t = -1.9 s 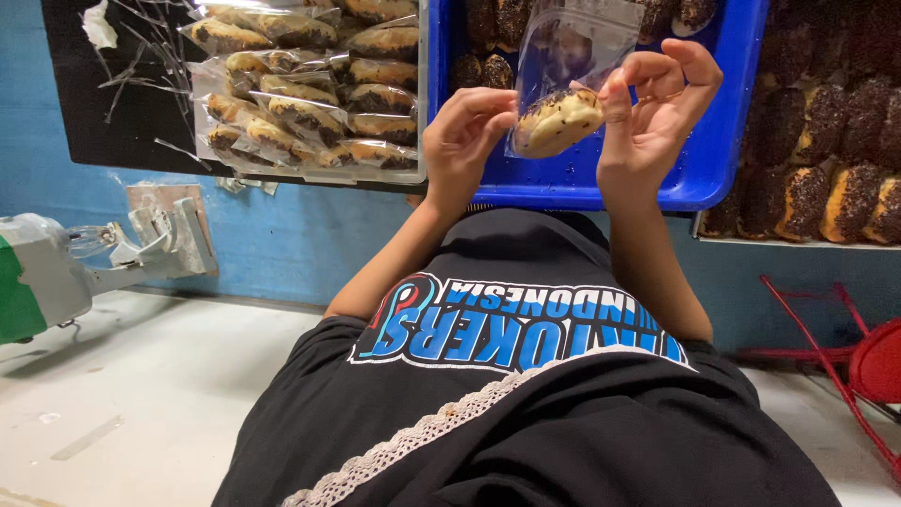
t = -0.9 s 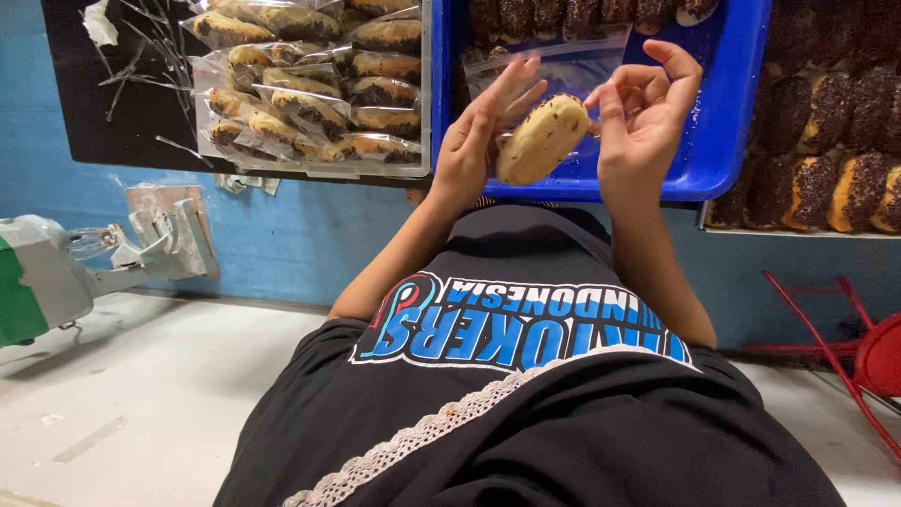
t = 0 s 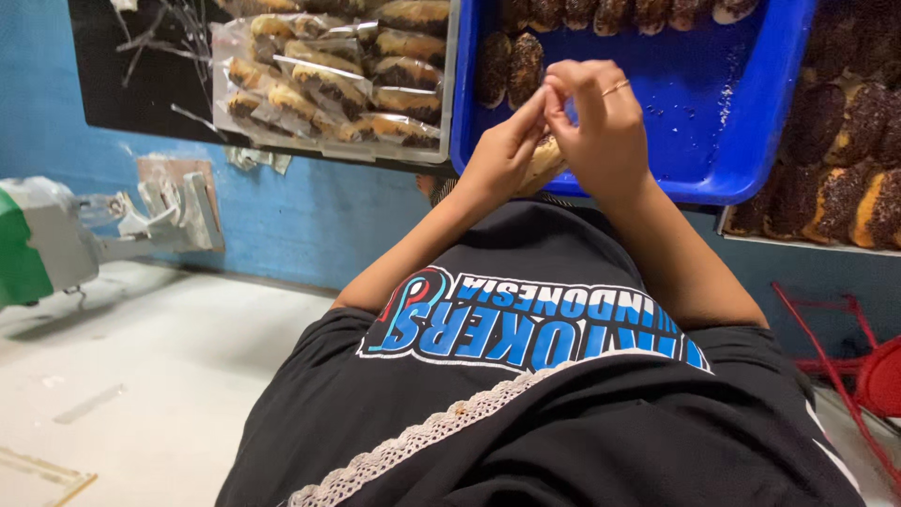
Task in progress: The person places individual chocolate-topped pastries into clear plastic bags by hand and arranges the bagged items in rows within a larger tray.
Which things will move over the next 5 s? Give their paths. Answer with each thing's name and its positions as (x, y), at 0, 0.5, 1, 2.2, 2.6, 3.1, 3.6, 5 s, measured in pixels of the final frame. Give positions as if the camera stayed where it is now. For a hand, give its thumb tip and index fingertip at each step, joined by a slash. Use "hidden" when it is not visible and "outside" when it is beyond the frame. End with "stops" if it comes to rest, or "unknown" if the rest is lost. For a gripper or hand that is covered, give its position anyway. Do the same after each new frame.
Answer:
chocolate-topped pastry in a clear bag: (542, 159) (549, 164) (550, 153) (479, 154) (472, 149) (476, 147) (474, 140) hidden
left hand: (543, 126)/(548, 86) (538, 107)/(553, 86) (557, 121)/(567, 85) (444, 115)/(458, 95) (438, 124)/(441, 111) (433, 144)/(436, 148) (430, 151)/(443, 154) (346, 63)/(360, 47)
right hand: (555, 87)/(554, 75) (643, 64)/(658, 54) (566, 93)/(569, 90) (509, 110)/(515, 106) (503, 113)/(514, 96) (518, 114)/(510, 111) (537, 96)/(516, 86) outside

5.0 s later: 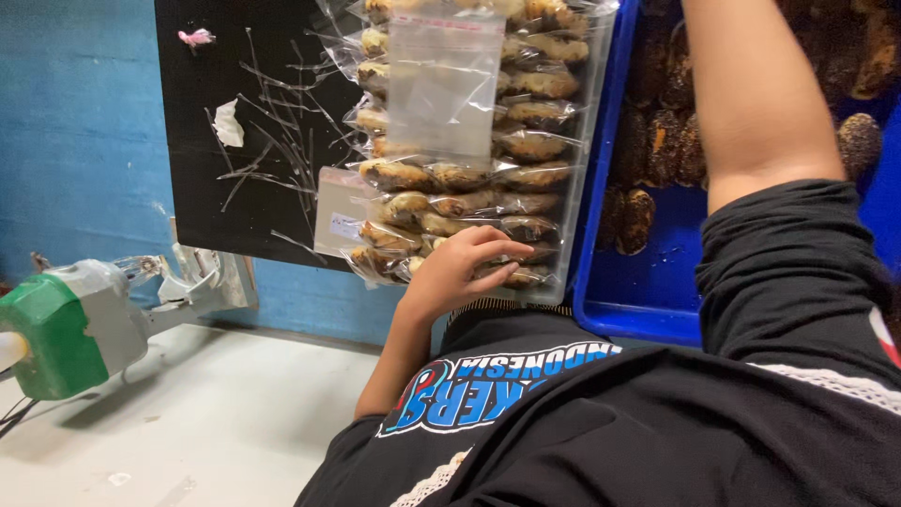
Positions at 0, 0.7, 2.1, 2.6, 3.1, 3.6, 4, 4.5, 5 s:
clear plastic bag: (442, 87) (442, 87) (442, 87) (442, 87) (442, 87) (454, 130) (442, 173) (529, 316) (617, 280)
left hand: (516, 271)/(528, 255) (513, 275)/(522, 253) (460, 329)/(449, 284) (456, 333)/(461, 333) (336, 178)/(326, 126) (403, 171)/(401, 159) (411, 240)/(409, 250) (493, 382)/(493, 370) (593, 409)/(608, 341)
right hand: (614, 32)/outside (574, 16)/(565, 2) (450, 338)/(439, 308) (471, 337)/(458, 294) (556, 367)/(556, 309) (539, 355)/(522, 320) (550, 354)/(517, 322) (522, 323)/(553, 292) (651, 328)/(683, 313)

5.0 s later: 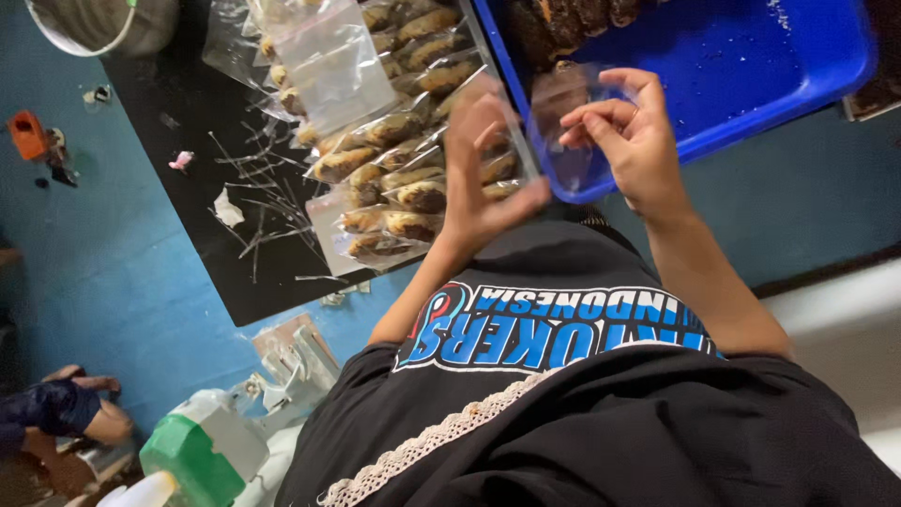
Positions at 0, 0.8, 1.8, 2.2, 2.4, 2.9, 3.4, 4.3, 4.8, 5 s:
clear plastic bag: (566, 124) (816, 66) (667, 105) (641, 90) (630, 105) (642, 105) (640, 124) (637, 159) (614, 167) (614, 158)
left hand: (551, 198)/(525, 129) (640, 93)/(625, 128) (593, 105)/(592, 103) (588, 98)/(591, 87) (593, 101)/(597, 90) (598, 103)/(607, 94) (637, 138)/(653, 119) (604, 231)/(627, 143) (604, 222)/(605, 138) (606, 217)/(608, 133)
right hand: (582, 116)/(601, 84) (775, 53)/(754, 32) (619, 148)/(633, 152) (605, 145)/(603, 112) (599, 148)/(596, 120) (591, 154)/(599, 123) (599, 161)/(604, 160) (607, 228)/(575, 213) (639, 174)/(597, 187) (614, 195)/(579, 179)

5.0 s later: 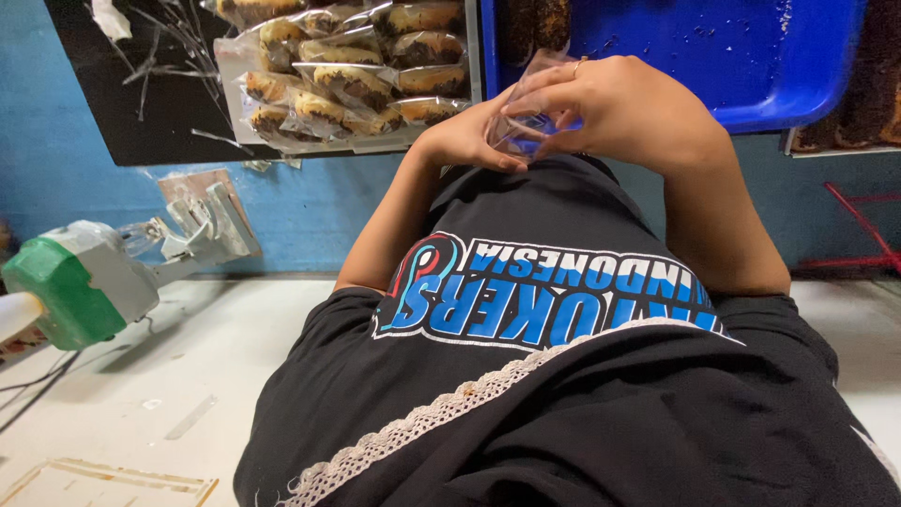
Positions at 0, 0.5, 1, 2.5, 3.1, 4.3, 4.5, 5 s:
clear plastic bag: (529, 107) (529, 93) (495, 68) (476, 73) (477, 72) (488, 51) (496, 51) (510, 52)
chocolate-topped pastry: (552, 25) (552, 25) (552, 25) (552, 25) (557, 5) (626, 16) stops
left hand: (528, 170)/(564, 74) (525, 161)/(546, 89) (500, 139)/(494, 29) (487, 141)/(475, 35) (488, 140)/(474, 34) (500, 127)/(488, 7) (507, 129)/(500, 8) (514, 131)/(513, 24)
right hand: (543, 149)/(513, 117) (535, 127)/(519, 87) (572, 63)/(595, 33) (605, 30)/(600, 26) (572, 40)/(577, 36) (682, 18)/(676, 14) outside (530, 95)/(540, 39)

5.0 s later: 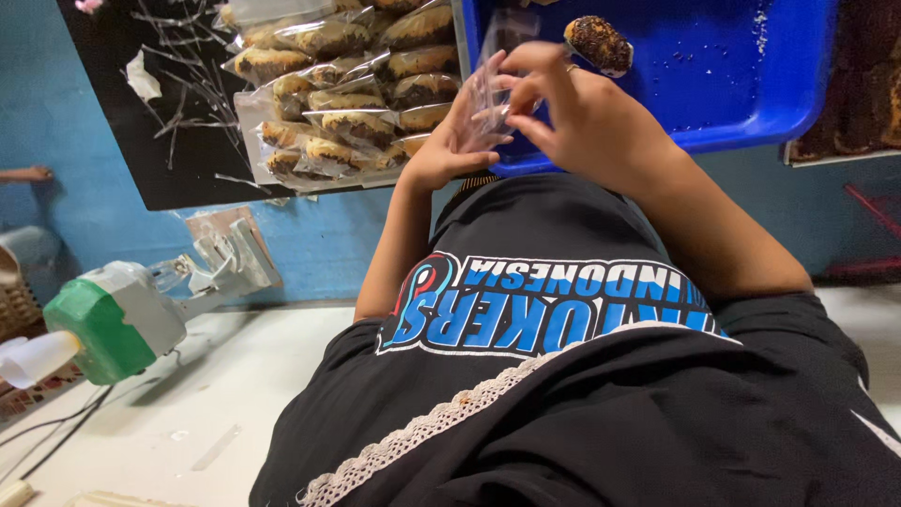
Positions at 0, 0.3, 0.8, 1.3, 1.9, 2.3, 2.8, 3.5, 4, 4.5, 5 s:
clear plastic bag: (493, 85) (511, 105) (504, 100) (496, 96) (491, 104) (487, 100) (503, 85) (528, 75) (540, 59) (535, 51) (512, 53)
chocolate-topped pastry: (598, 45) (598, 45) (598, 45) (598, 45) (602, 34) (594, 26) (614, 59) (556, 78) (535, 71) (523, 65) (493, 69)
left hand: (503, 156)/(496, 58) (493, 152)/(489, 58) (512, 162)/(508, 70) (505, 139)/(477, 43) (504, 144)/(471, 50) (497, 138)/(460, 51) (492, 131)/(471, 36) (497, 122)/(498, 25) (520, 120)/(452, 13) (454, 108)/(468, 26) (512, 99)/(499, 23)
right hand: (514, 122)/(515, 73) (511, 141)/(519, 112) (507, 166)/(499, 144) (695, 20)/(685, 30) (634, 43)/(635, 46) (627, 24)/(642, 20) (686, 55)/(690, 53) (615, 68)/(626, 65) (591, 69)/(605, 63) (576, 84)/(570, 58) (541, 98)/(540, 73)

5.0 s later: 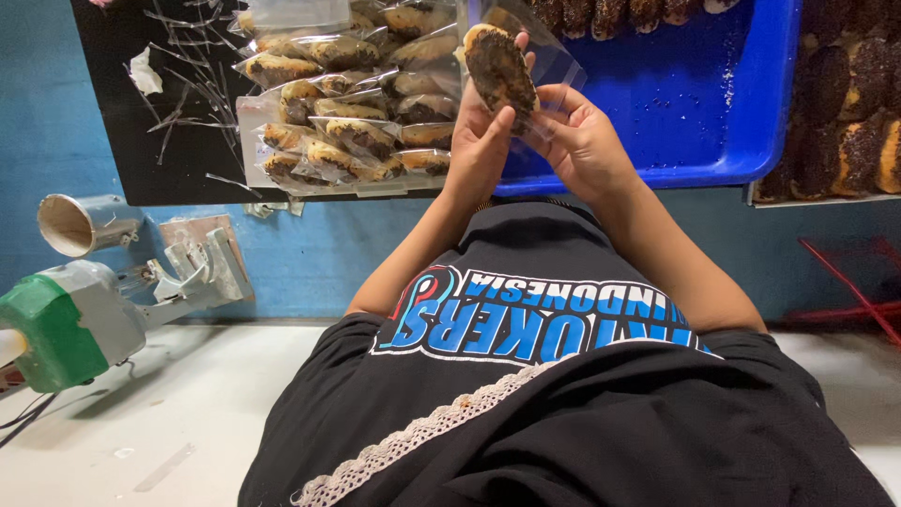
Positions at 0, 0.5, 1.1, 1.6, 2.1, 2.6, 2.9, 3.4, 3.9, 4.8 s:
clear plastic bag: (512, 73) (555, 48) (558, 31) (552, 26) (554, 73) (527, 72) (534, 78) (534, 87) (539, 97) (529, 87)
chocolate-topped pastry: (500, 73) (555, 39) (565, 18) (564, 17) (534, 73) (528, 100) (534, 108) (535, 109) (535, 111) (522, 101)
left hand: (511, 111)/(502, 45) (537, 122)/(491, 77) (543, 120)/(551, 107) (567, 138)/(573, 130) (529, 78)/(553, 35) (529, 95)/(525, 59) (531, 95)/(532, 64) (513, 84)/(508, 41) (485, 76)/(482, 89) (470, 62)/(474, 72)
right hand: (535, 117)/(535, 95) (569, 87)/(573, 62) (563, 70)/(572, 49) (569, 78)/(586, 65) (563, 93)/(557, 78) (640, 85)/(640, 77) (612, 69)/(616, 67) (583, 79)/(585, 86) (607, 78)/(605, 78) (613, 71)/(598, 74)

